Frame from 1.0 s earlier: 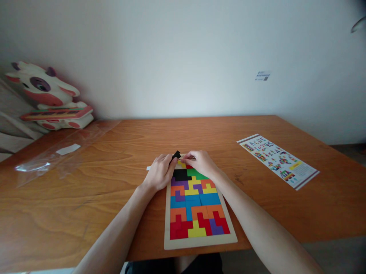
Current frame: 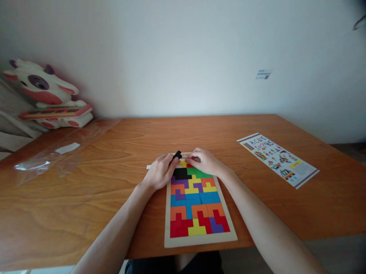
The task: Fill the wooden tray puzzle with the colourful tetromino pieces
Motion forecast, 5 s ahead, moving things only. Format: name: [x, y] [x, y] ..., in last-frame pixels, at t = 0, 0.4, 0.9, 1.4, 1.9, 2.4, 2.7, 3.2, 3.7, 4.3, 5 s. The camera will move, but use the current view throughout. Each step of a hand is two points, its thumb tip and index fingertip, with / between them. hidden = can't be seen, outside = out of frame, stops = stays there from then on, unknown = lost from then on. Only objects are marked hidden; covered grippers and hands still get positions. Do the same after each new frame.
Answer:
black bar piece: [177, 155] [163, 147] [160, 150] [163, 145] [151, 151] [153, 158] [165, 159] [168, 158] [165, 157] [160, 155] [173, 164]
black bar piece: [178, 153] [165, 144] [162, 145] [165, 142] [151, 143] [151, 146] [166, 158] [168, 156] [165, 154] [160, 153] hidden
left hand: [177, 160]/[177, 165] [167, 149]/[170, 147] [161, 148]/[167, 146] [164, 147]/[166, 148] [152, 147]/[152, 144] [158, 146]/[154, 154] [171, 161]/[170, 162] [175, 162]/[168, 164] [169, 161]/[167, 164] [170, 161]/[163, 163] [178, 164]/[179, 164]
right hand: [188, 160]/[187, 161] [200, 153]/[199, 151] [194, 149]/[194, 146] [195, 146]/[195, 143] [196, 146]/[197, 142] [201, 150]/[199, 146] [198, 151]/[194, 151] [194, 145]/[191, 149] [192, 148]/[190, 152] [193, 147]/[191, 151] [193, 159]/[193, 158]

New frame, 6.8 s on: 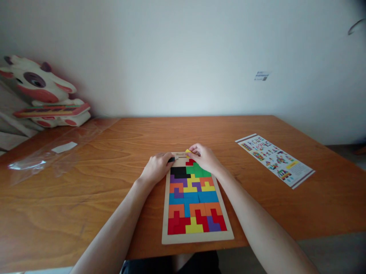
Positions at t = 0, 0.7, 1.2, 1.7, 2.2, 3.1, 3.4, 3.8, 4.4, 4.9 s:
yellow T-shaped piece: [188, 151] [200, 148] [206, 147] [198, 169] [197, 173] [197, 173] [198, 171] [199, 168] [187, 150] [185, 158]
black bar piece: [171, 160] [157, 155] [166, 150] [173, 157] [179, 163] stops
black bar piece: hidden hidden [162, 153] [164, 156] [166, 162] [167, 160] [167, 163] [162, 154] hidden hidden
left hand: [173, 160]/[173, 159] [156, 155]/[156, 158] [171, 154]/[170, 162] [174, 155]/[174, 159] [179, 158]/[181, 156] [168, 167]/[178, 167] [169, 162]/[175, 162] [169, 153]/[167, 153] [172, 169]/[181, 165] [170, 168]/[184, 160]
right hand: [186, 153]/[189, 152] [200, 146]/[198, 145] [208, 146]/[204, 147] [194, 168]/[194, 168] [180, 161]/[178, 159] [186, 156]/[185, 159] [195, 175]/[194, 166] [197, 172]/[198, 166] [189, 151]/[187, 153] [187, 156]/[186, 156]

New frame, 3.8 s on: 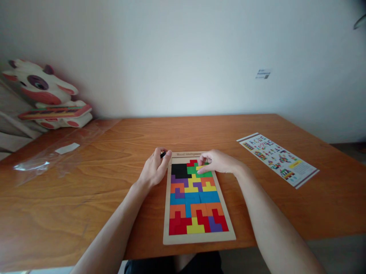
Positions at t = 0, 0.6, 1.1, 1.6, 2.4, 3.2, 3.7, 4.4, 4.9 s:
yellow T-shaped piece: [200, 168] [187, 150] [185, 158] stops
black bar piece: [163, 155] hidden hidden hidden [161, 153] [181, 162] [182, 162] [180, 162] [178, 162]
left hand: [169, 153]/[167, 153] [173, 169]/[181, 164] [171, 168]/[185, 160] [172, 170]/[187, 162] [163, 154]/[169, 148] [180, 161]/[180, 162] [176, 166]/[174, 171] [174, 166]/[177, 166] [171, 162]/[173, 160]
right hand: [197, 172]/[198, 166] [190, 151]/[188, 152] [187, 156]/[187, 156] [188, 156]/[190, 157] [189, 153]/[192, 155] [189, 154]/[193, 158] [188, 158]/[187, 156] [185, 162]/[186, 162] [197, 154]/[197, 153]

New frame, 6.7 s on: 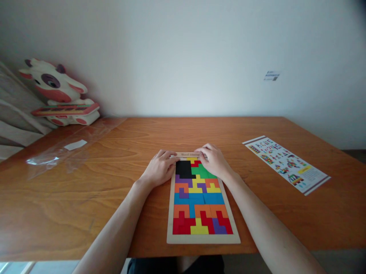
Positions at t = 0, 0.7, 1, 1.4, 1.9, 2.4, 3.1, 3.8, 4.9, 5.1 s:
yellow T-shaped piece: [192, 159] [192, 159] [192, 159] [192, 159] [189, 159] [198, 154] [198, 159] [200, 159] [194, 160] [193, 160]
left hand: [174, 163]/[181, 160] [173, 163]/[181, 161] [178, 169]/[189, 164] [178, 168]/[187, 166] [177, 169]/[188, 166] [177, 169]/[187, 167] [181, 170]/[188, 166] [179, 163]/[184, 160] [189, 176]/[195, 169] [189, 176]/[196, 169]
right hand: [201, 154]/[194, 153] [201, 154]/[198, 154] [204, 152]/[201, 154] [202, 153]/[200, 154] [194, 158]/[192, 157] [200, 154]/[199, 152] [202, 158]/[200, 157] [207, 151]/[208, 157] [197, 157]/[200, 161] [191, 160]/[196, 159]

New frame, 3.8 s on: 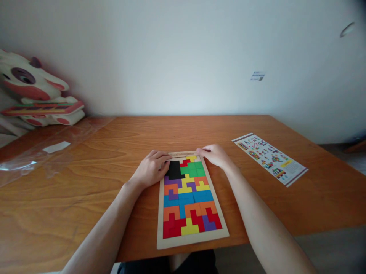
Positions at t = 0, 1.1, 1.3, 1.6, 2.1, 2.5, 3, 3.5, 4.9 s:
yellow T-shaped piece: [191, 158] [185, 159] [184, 159] [185, 162] [191, 153] [193, 150] [193, 151] [185, 153] [183, 155]
black bar piece: [174, 163] [174, 163] [174, 163] [174, 163] [174, 163] [174, 163] [174, 163] [174, 163] [159, 151]
left hand: [170, 163]/[175, 159] [180, 175]/[186, 168] [180, 175]/[187, 168] [180, 175]/[186, 169] [180, 175]/[185, 169] [180, 174]/[185, 169] [176, 167]/[180, 164] [162, 161]/[168, 157] [164, 152]/[165, 152]
right hand: [198, 150]/[199, 155] [188, 155]/[192, 159] [182, 159]/[188, 158] [182, 160]/[188, 161] [187, 157]/[191, 156] [193, 150]/[192, 149] [192, 149]/[195, 147] [186, 153]/[186, 150] [184, 153]/[185, 151]

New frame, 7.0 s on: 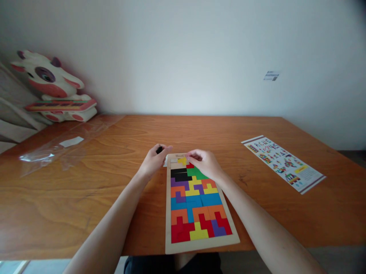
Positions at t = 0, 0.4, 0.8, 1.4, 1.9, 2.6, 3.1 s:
yellow T-shaped piece: [182, 161] [181, 164] [181, 158] [171, 155] [174, 164] stops
black bar piece: [160, 151] [168, 161] [165, 160] [157, 155] [161, 158] stops
black bar piece: [160, 148] [168, 159] [165, 158] [157, 154] [161, 156] stops
left hand: [173, 149]/[166, 153] [179, 160]/[179, 161] [179, 159]/[177, 162] [171, 155]/[170, 152] [173, 160]/[171, 158] [173, 162]/[170, 161] [174, 162]/[170, 161]
right hand: [187, 158]/[185, 157] [185, 160]/[181, 159] [184, 157]/[181, 153] [177, 167]/[172, 163] [183, 165]/[180, 165] [184, 171]/[180, 168] [185, 165]/[181, 161]

